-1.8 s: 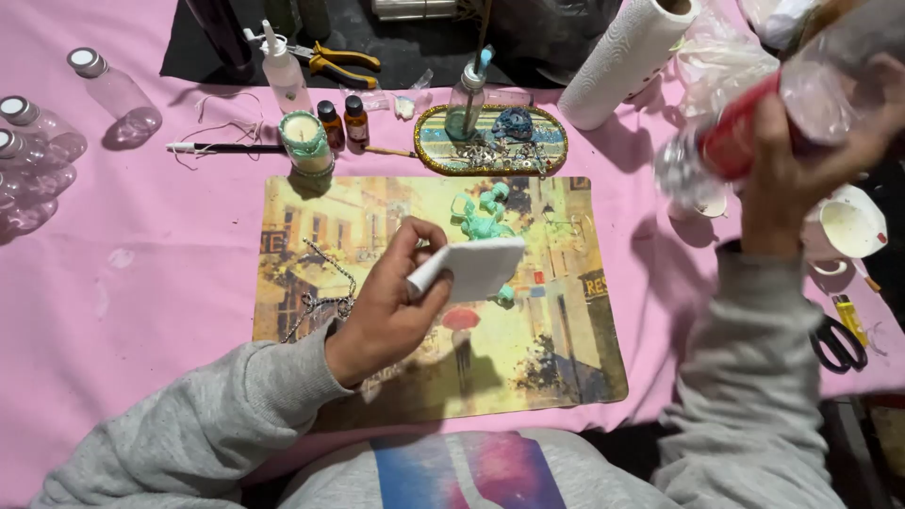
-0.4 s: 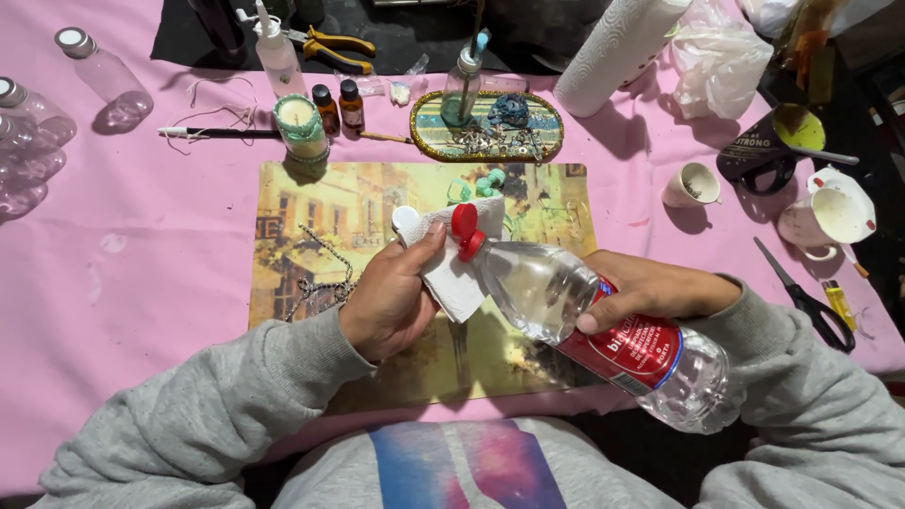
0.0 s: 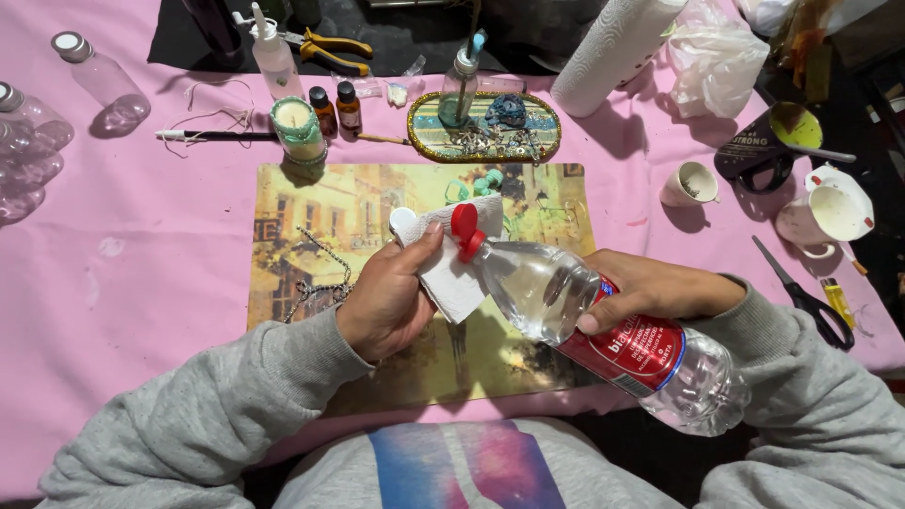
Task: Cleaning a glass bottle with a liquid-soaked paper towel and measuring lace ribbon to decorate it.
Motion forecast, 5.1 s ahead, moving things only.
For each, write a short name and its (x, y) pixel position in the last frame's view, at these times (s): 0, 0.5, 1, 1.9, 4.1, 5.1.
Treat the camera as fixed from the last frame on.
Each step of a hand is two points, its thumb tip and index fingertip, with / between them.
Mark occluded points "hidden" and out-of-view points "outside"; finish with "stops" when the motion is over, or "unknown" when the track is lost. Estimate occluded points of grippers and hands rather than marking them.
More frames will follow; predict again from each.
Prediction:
large clear plastic bottle with red label and cap: (611, 329) (589, 315) (576, 252) (698, 71) (676, 67) (690, 68)
folded white paper towel: (454, 269) (445, 259) (457, 241) (450, 244) (463, 251) (480, 236)
left hand: (433, 227)/(458, 220) (429, 218)/(458, 214) (422, 209)/(460, 203) (422, 217)/(447, 208) (442, 238)/(462, 225) (437, 221)/(439, 193)
right hand: (586, 332)/(562, 326) (573, 332)/(540, 299) (575, 301)/(549, 214) (665, 61)/(736, 48) outside (495, 233)/(492, 213)

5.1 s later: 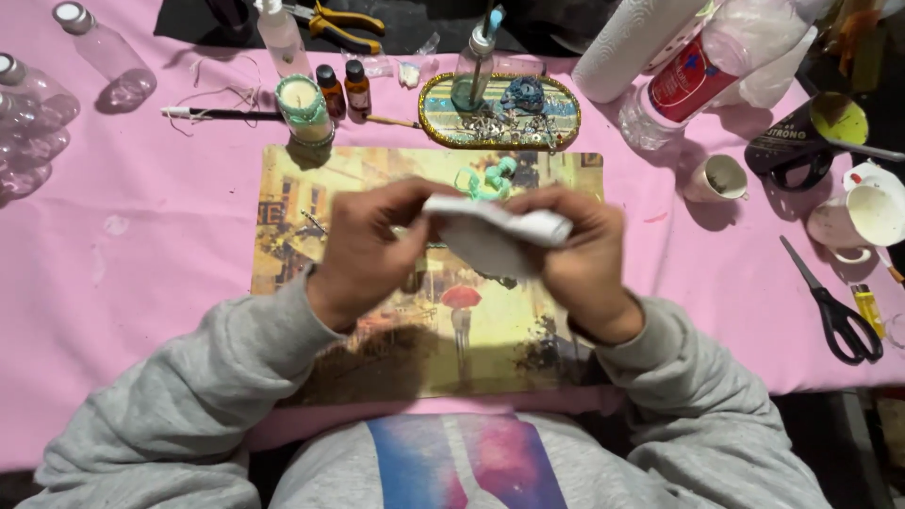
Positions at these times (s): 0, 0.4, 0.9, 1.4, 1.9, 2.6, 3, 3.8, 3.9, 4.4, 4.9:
folded white paper towel: (492, 233) (500, 187) (471, 247) (439, 257) (451, 262) (494, 262) (479, 291) (472, 239) (483, 262) (478, 211) (495, 269)
small clear glass bottle with silver cap: (411, 232) (411, 236) (446, 230) (449, 212) (427, 219) (464, 249) (466, 269) (459, 253) (463, 265) (444, 222) (477, 259)
left hand: (449, 217)/(452, 188) (418, 261)/(395, 204) (423, 215)/(458, 203) (420, 228)/(445, 201) (414, 228)/(434, 185) (464, 294)/(466, 204) (450, 299)/(472, 237) (449, 278)/(461, 230) (451, 288)/(469, 241) (433, 239)/(438, 199) (448, 275)/(463, 236)
right hand: (508, 231)/(506, 210) (531, 198)/(508, 158) (468, 286)/(478, 243) (454, 311)/(445, 254) (453, 330)/(450, 257) (483, 293)/(448, 261) (497, 228)/(449, 264) (490, 233)/(479, 205) (488, 237)/(469, 214) (480, 249)/(485, 199) (486, 215)/(450, 258)

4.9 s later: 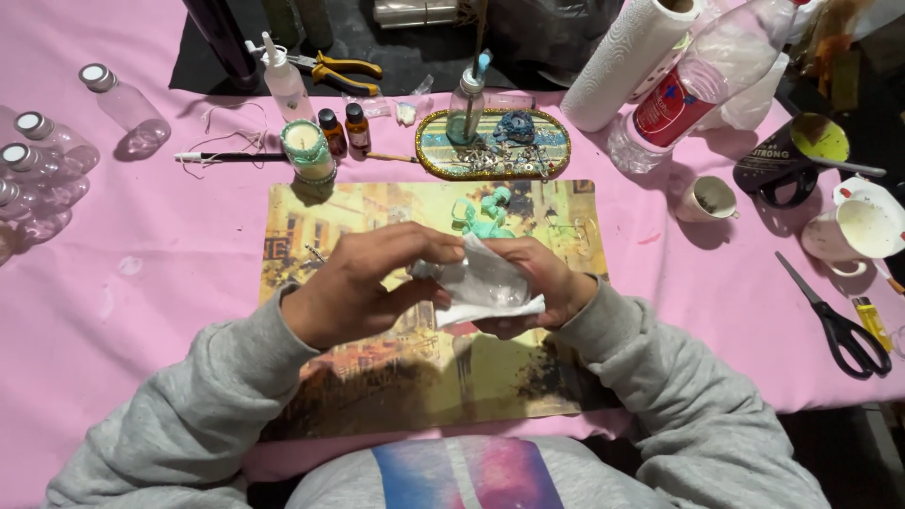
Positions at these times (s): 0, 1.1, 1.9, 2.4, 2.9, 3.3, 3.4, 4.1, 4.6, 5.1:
folded white paper towel: (489, 290) (477, 292) (481, 294) (480, 293) (473, 294) (470, 262) (459, 269) (468, 268) (466, 263) (454, 279)
small clear glass bottle with silver cap: (470, 280) (459, 290) (457, 300) (456, 291) (451, 269) (440, 261) (439, 260) (440, 270) stops
left hand: (442, 296)/(454, 258) (452, 312)/(457, 276) (435, 321)/(455, 298) (440, 313)/(449, 268) (438, 291)/(470, 234) (450, 281)/(461, 231) (448, 279)/(456, 228) (460, 294)/(460, 217) (463, 294)/(455, 207) (458, 294)/(452, 205)
right hand: (479, 238)/(446, 280) (477, 308)/(455, 294) (454, 348)/(449, 296) (463, 335)/(456, 305) (485, 233)/(437, 292) (490, 251)/(481, 208) (467, 276)/(461, 224) (483, 276)/(485, 243) (483, 270)/(476, 238) (477, 288)/(474, 271)

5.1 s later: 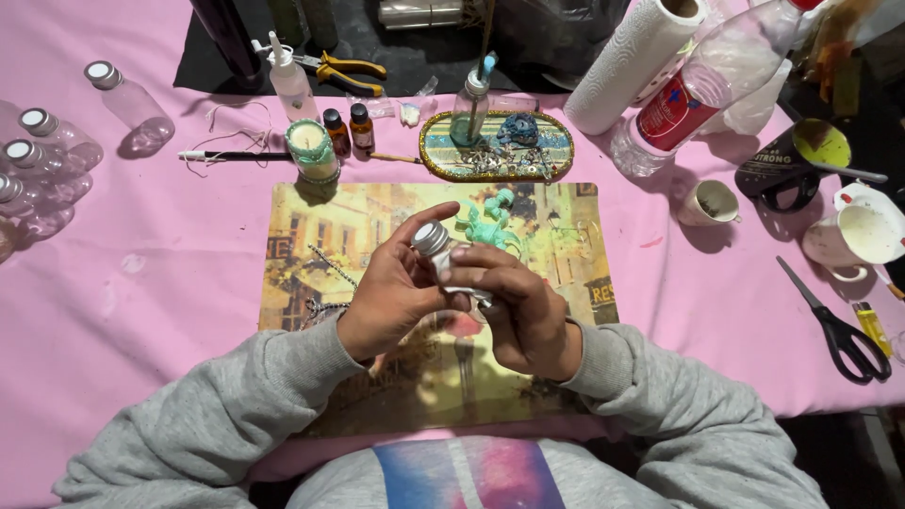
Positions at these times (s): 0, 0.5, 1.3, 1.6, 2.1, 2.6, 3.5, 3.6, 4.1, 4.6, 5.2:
folded white paper towel: (460, 280) (481, 284) (461, 308) (457, 384) (442, 301) (472, 318) (505, 276) (500, 283) (510, 292) (532, 265) (517, 265)
small clear glass bottle with silver cap: (444, 270) (448, 280) (442, 258) (442, 250) (449, 240) (456, 269) (466, 276) (466, 276) (476, 286) (495, 272) (490, 290)
left hand: (463, 295)/(457, 206) (454, 307)/(460, 215) (424, 265)/(482, 214) (402, 237)/(476, 202) (413, 217)/(472, 192) (448, 304)/(472, 189) (452, 291)/(461, 182) (435, 292)/(468, 189) (419, 211)/(498, 237) (455, 266)/(507, 321) (496, 289)/(511, 310)
right hand: (483, 289)/(480, 272) (517, 290)/(524, 273) (460, 309)/(456, 258) (474, 386)/(456, 367) (475, 327)/(456, 298) (491, 359)/(499, 254) (511, 276)/(512, 254) (514, 282)/(514, 231) (513, 287)/(513, 217) (543, 245)/(515, 189) (521, 241)/(489, 207)

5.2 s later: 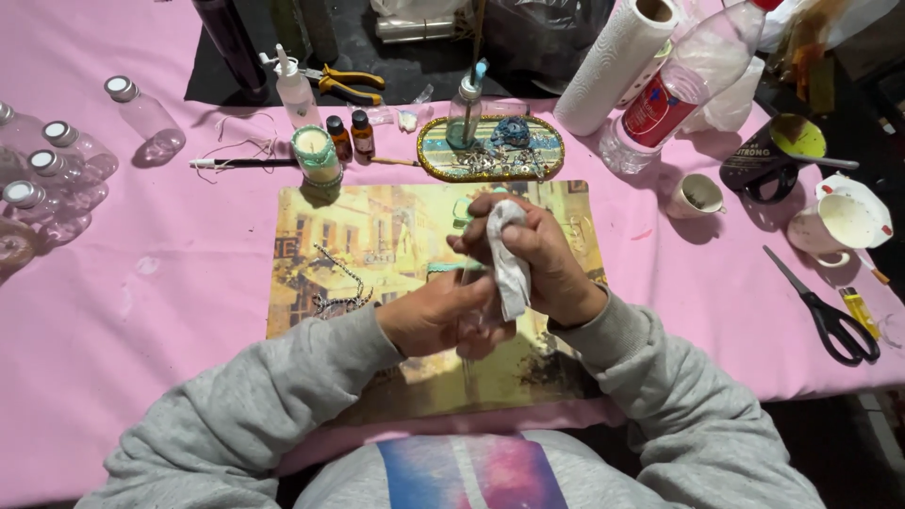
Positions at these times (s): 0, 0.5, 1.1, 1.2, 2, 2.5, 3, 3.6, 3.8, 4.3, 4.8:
folded white paper towel: (508, 257) (516, 259) (527, 260) (491, 269) (503, 273) (512, 246) (521, 240) (487, 266) (486, 267) (491, 304) (555, 342)
small clear glass bottle with silver cap: (482, 283) (465, 291) (465, 247) (456, 245) (475, 281) (489, 258) (494, 248) (471, 256) (468, 257) (467, 280) (442, 219)
left hand: (488, 281)/(504, 303) (417, 309)/(477, 336) (495, 307)/(491, 274) (493, 297)/(479, 258) (475, 349)/(501, 337) (501, 323)/(484, 324) (489, 304)/(482, 319) (465, 262)/(447, 212) (472, 273)/(459, 224) (438, 234)/(465, 213) (396, 196)/(421, 160)
right hand: (510, 233)/(480, 203) (474, 262)/(434, 250) (536, 215)/(519, 207) (502, 231)/(501, 220) (488, 289)/(448, 269) (486, 257)/(456, 238) (489, 256)/(461, 222) (448, 304)/(443, 254) (446, 304)/(443, 262) (505, 260)/(437, 302) (527, 385)/(523, 308)

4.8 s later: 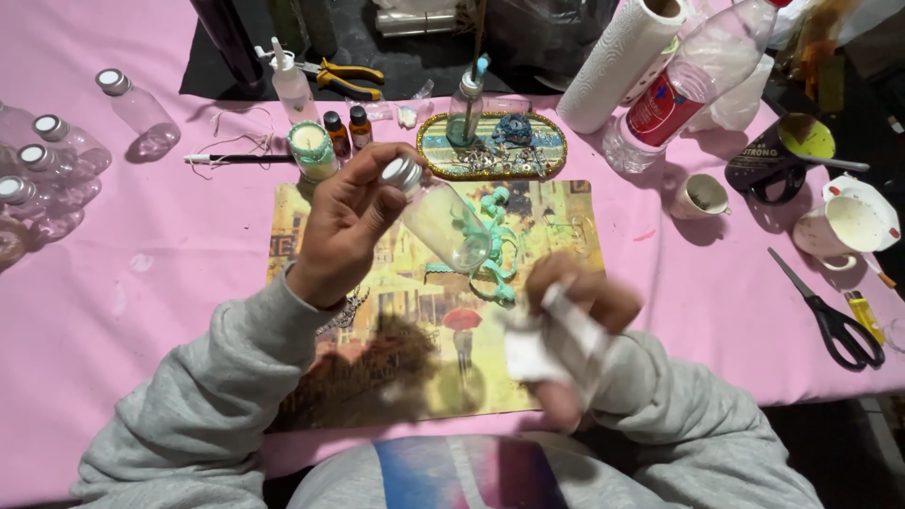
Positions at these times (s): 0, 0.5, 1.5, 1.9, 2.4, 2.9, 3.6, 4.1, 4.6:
folded white paper towel: (557, 346) (480, 254) (448, 260) (504, 226) (456, 240) (458, 263) (520, 267) (443, 305) (475, 232)
small clear glass bottle with silver cap: (443, 219) (450, 238) (444, 236) (425, 213) (438, 227) (447, 250) (424, 202) (431, 221) (450, 236)
left hand: (396, 196)/(422, 159) (443, 231)/(436, 194) (444, 216)/(432, 196) (386, 174)/(396, 171) (433, 209)/(424, 190) (437, 224)/(428, 187) (395, 185)/(398, 149) (414, 195)/(416, 166) (434, 216)/(437, 179)
right hand: (528, 390)/(525, 310) (456, 270)/(477, 206) (421, 286)/(473, 194) (503, 224)/(502, 171) (455, 271)/(468, 245) (470, 255)/(452, 217) (575, 230)/(522, 265) (459, 292)/(426, 268) (496, 243)/(477, 193)

